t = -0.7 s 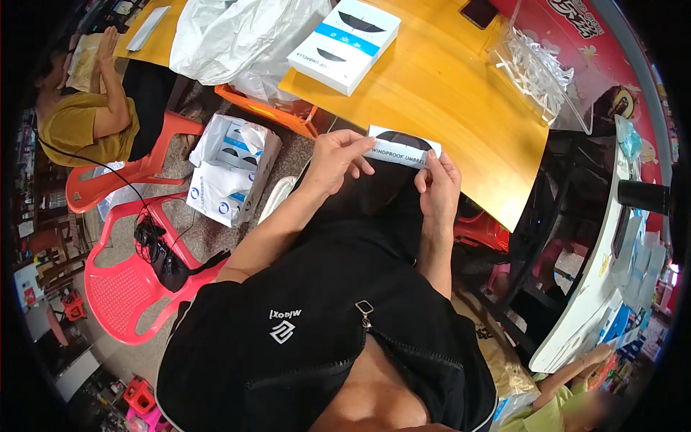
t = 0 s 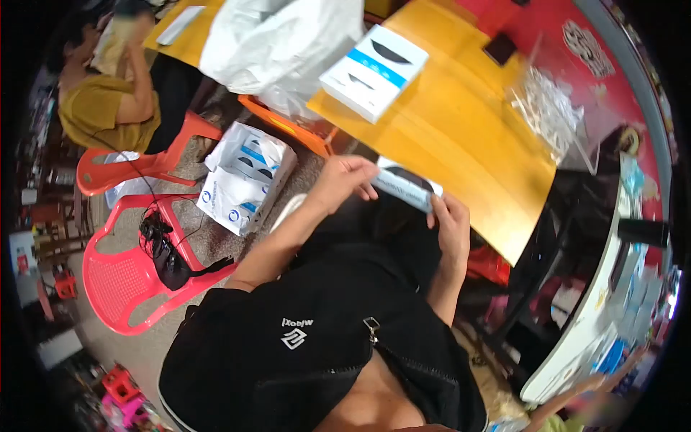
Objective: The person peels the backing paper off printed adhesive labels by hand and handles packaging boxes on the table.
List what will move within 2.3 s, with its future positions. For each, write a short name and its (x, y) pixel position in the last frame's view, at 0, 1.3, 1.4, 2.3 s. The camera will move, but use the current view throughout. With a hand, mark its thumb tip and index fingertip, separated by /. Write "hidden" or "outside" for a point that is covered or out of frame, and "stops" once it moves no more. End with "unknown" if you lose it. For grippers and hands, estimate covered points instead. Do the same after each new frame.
left hand: (371, 164)/(376, 169) (361, 115)/(366, 93) (364, 114)/(370, 94) (348, 102)/(362, 95)

